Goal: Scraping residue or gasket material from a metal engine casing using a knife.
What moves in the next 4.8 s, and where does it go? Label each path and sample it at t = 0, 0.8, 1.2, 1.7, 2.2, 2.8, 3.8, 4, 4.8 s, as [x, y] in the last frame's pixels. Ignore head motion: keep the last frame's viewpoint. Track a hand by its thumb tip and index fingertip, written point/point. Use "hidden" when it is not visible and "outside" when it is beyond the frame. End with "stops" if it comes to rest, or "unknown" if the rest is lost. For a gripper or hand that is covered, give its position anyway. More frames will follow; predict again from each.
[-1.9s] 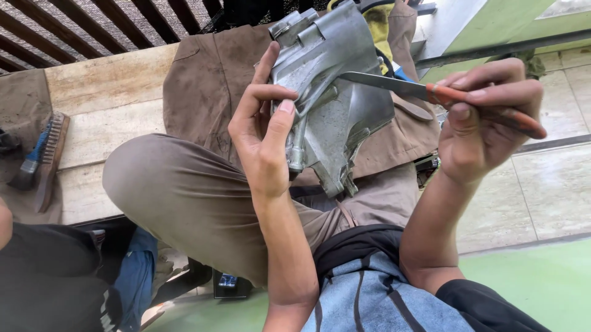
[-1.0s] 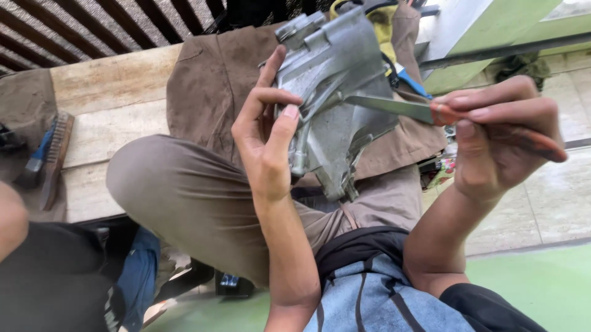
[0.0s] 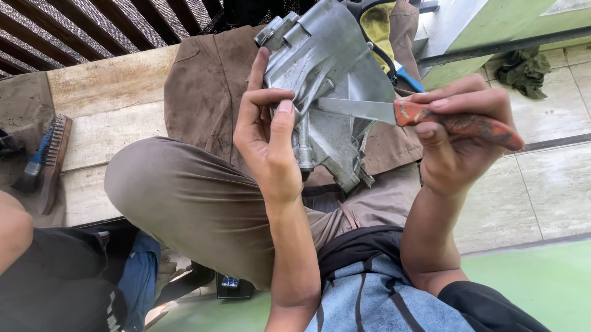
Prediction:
knife with orange handle: [412, 113] [402, 122] [415, 135] [417, 128] [413, 130] [430, 116] [423, 127] [412, 140] [396, 149]
right hand: [426, 124]/[449, 102] [407, 129]/[429, 120] [418, 130]/[439, 129] [412, 124]/[435, 130] [410, 139]/[433, 126] [431, 123]/[453, 118] [429, 130]/[450, 124] [418, 138]/[442, 132] [391, 150]/[416, 150]

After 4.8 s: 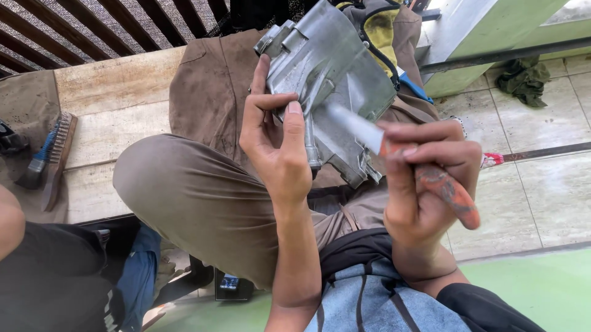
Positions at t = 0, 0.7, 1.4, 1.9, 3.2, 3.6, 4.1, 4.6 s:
silver metal engine casing: [331, 90] [333, 94] [340, 103] [336, 104] [337, 100] stops
knife with orange handle: [395, 151] [404, 150] [422, 148] [423, 150] [420, 140] [420, 147] [412, 135] [401, 154]
left hand: [296, 113]/[298, 107] [299, 115]/[300, 110] [311, 123]/[311, 121] [304, 123]/[306, 119] [299, 121]/[300, 117] stops
right hand: [390, 152]/[414, 152] [406, 144]/[434, 146] [426, 144]/[457, 146] [429, 145]/[453, 137] [423, 136]/[452, 130] [412, 151]/[433, 150] [403, 155]/[415, 149] [396, 168]/[406, 160]

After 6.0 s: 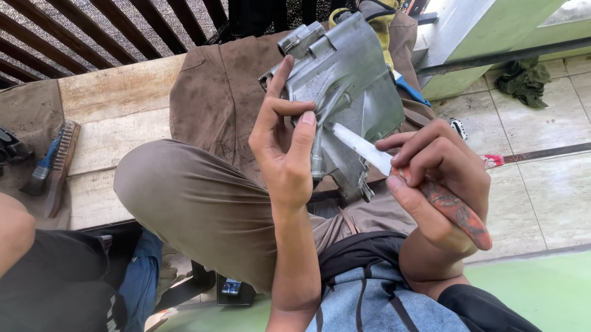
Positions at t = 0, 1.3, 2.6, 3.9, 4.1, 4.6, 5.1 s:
knife with orange handle: [404, 176] [413, 153] [422, 152] [420, 166] [426, 169] [422, 158] [422, 152]
right hand: [399, 189]/[413, 185] [395, 158]/[422, 154] [412, 156]/[421, 141] [409, 175]/[414, 162] [417, 180]/[419, 164] [408, 167]/[415, 153] [406, 159]/[417, 146]

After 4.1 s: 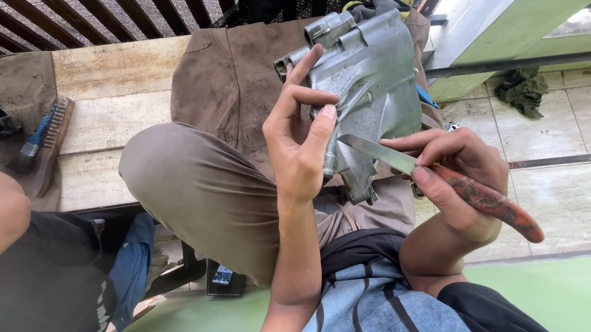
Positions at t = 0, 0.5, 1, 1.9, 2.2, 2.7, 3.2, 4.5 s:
knife with orange handle: [434, 173] [430, 162] [431, 156] [422, 161] [425, 162] [427, 155] [419, 171] [424, 170]
right hand: [423, 183]/[427, 168] [415, 170]/[424, 156] [414, 162]/[427, 149] [403, 166]/[418, 153] [407, 162]/[421, 152] [400, 154]/[424, 146] [391, 168]/[413, 165] [398, 173]/[387, 159]

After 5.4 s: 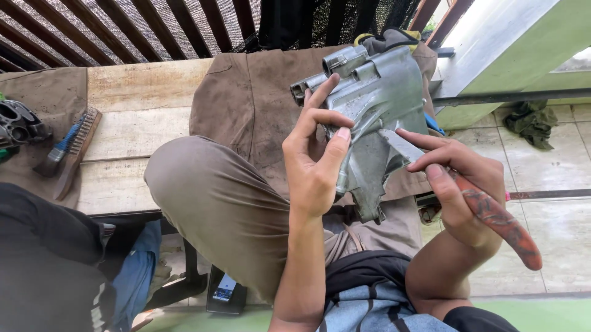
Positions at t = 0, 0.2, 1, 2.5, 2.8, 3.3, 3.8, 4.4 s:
silver metal engine casing: [368, 125] [372, 125] [368, 122] [378, 122] [380, 121] [379, 121] [380, 122] [383, 125]
knife with orange handle: [451, 180] [435, 196] [435, 182] [463, 157] [462, 159] [448, 169] [456, 169] [470, 161]
left hand: [346, 137]/[353, 133] [348, 138]/[355, 133] [345, 137]/[352, 132] [346, 137]/[352, 128] [347, 138]/[353, 129] [351, 140]/[354, 130] [354, 141]/[359, 132] [357, 144]/[362, 136]
right hand: [431, 181]/[412, 175] [415, 195]/[397, 188] [417, 180]/[401, 181] [437, 151]/[426, 151] [438, 149]/[429, 146] [428, 159]/[418, 154] [434, 161]/[421, 157] [450, 158]/[436, 150]

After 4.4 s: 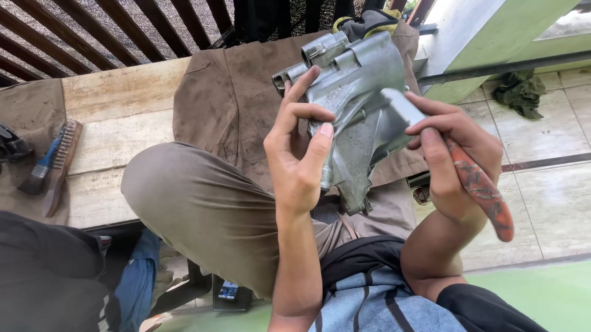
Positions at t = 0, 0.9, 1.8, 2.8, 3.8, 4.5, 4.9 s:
knife with orange handle: [445, 144] [449, 143] [441, 141] [433, 145] [424, 144] [410, 165] [411, 169]
right hand: [425, 142]/[411, 136] [428, 138]/[414, 133] [421, 136]/[407, 133] [410, 137]/[404, 126] [408, 145]/[390, 128] [394, 167]/[373, 153] [393, 165]/[373, 153]

